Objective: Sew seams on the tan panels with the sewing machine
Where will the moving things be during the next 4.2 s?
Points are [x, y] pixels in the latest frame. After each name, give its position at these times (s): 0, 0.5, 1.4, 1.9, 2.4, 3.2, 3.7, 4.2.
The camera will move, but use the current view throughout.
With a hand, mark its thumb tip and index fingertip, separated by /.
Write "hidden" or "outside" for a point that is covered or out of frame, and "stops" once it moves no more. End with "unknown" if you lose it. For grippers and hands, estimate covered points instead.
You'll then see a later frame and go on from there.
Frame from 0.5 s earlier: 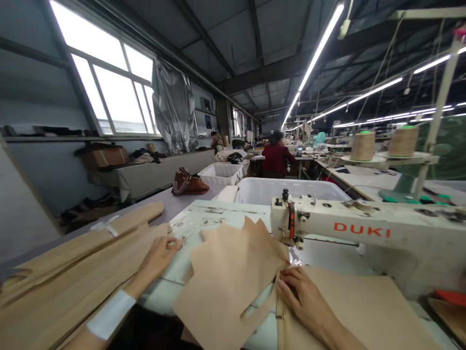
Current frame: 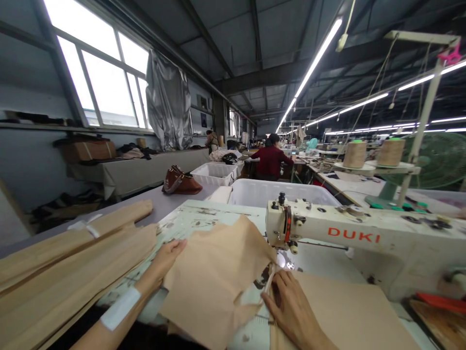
tan fabric panel with slot: [222, 277] [219, 275] [220, 297] [218, 305] [227, 295] [249, 317] [255, 309] [252, 298]
tan fabric panel with zipper: [339, 316] [339, 316] [339, 316] [339, 316] [339, 316] [354, 320] [338, 290] [334, 273]
tan fabric panel: [204, 272] [192, 271] [141, 273] [146, 215] stops
left hand: [191, 242]/[189, 254] [163, 245]/[159, 257] [159, 222]/[151, 229] unknown
right hand: [266, 292]/[267, 282] [266, 292]/[268, 285] [266, 294]/[270, 287] [275, 282]/[271, 289] [280, 295]/[270, 281] [283, 312]/[272, 299] [289, 293]/[277, 276] [298, 258]/[293, 257]

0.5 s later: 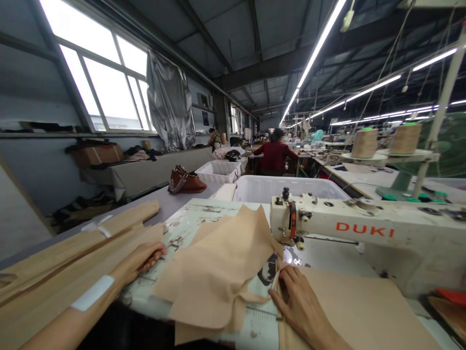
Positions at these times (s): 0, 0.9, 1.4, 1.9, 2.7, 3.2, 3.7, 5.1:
tan fabric panel with slot: [226, 272] [227, 293] [226, 301] [234, 292] [257, 313] [264, 305] [260, 295] [255, 289]
tan fabric panel with zipper: [346, 313] [346, 313] [346, 313] [346, 313] [369, 323] [350, 289] [346, 270] [323, 261]
tan fabric panel: [200, 267] [150, 271] [152, 215] stops
left hand: [171, 243]/[168, 254] [165, 222]/[158, 228] unknown
right hand: [274, 288]/[276, 281] [274, 291]/[278, 283] [283, 279]/[278, 286] [288, 292]/[277, 278] [292, 309]/[280, 295] [298, 290]/[285, 273] [306, 254]/[301, 253] [295, 250]/[293, 255]

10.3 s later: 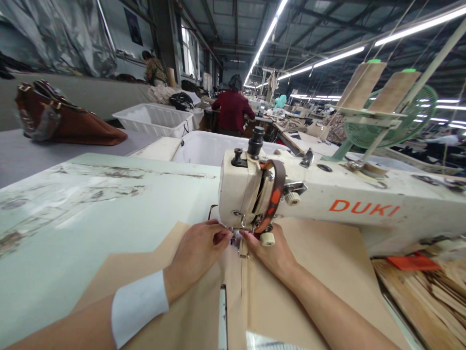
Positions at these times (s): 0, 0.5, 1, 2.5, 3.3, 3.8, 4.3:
right hand: [244, 230]/[246, 237] [239, 238]/[242, 240] [239, 236]/[240, 238] [246, 234]/[247, 238] [246, 232]/[246, 237] [240, 236]/[242, 239] [240, 236]/[239, 237]

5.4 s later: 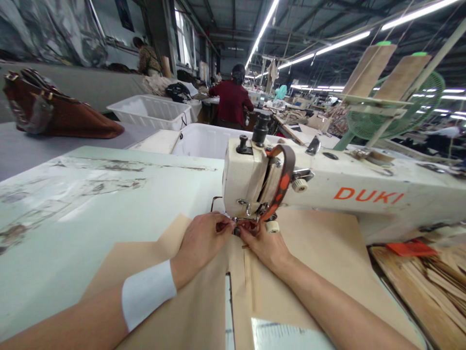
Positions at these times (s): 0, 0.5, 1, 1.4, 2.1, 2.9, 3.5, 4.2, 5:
left hand: [232, 223]/[234, 227] [231, 224]/[232, 230] [231, 229]/[237, 230] [239, 230]/[244, 231] [229, 226]/[235, 231] stops
right hand: [245, 227]/[242, 225] [251, 222]/[253, 229] [241, 222]/[238, 238] [243, 224]/[249, 241] [257, 222]/[262, 230] [246, 224]/[248, 228] stops

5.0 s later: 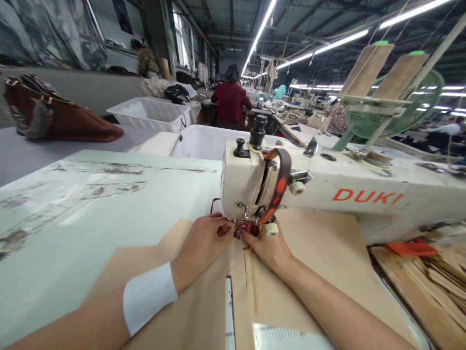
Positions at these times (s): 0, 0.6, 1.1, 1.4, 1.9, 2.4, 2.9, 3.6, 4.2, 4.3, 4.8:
left hand: [230, 228]/[234, 233] [230, 228]/[236, 231] [232, 229]/[238, 232] [234, 234]/[239, 236] [239, 233]/[243, 234] [229, 227]/[235, 230] [231, 226]/[235, 230] [233, 227]/[234, 228] stops
right hand: [244, 228]/[245, 232] [245, 228]/[243, 225] [251, 222]/[248, 234] [241, 227]/[239, 239] [243, 231]/[249, 244] [251, 222]/[253, 229] [250, 223]/[249, 226] [245, 230]/[243, 228] [244, 230]/[242, 228] [244, 232]/[242, 229] [248, 226]/[247, 228]

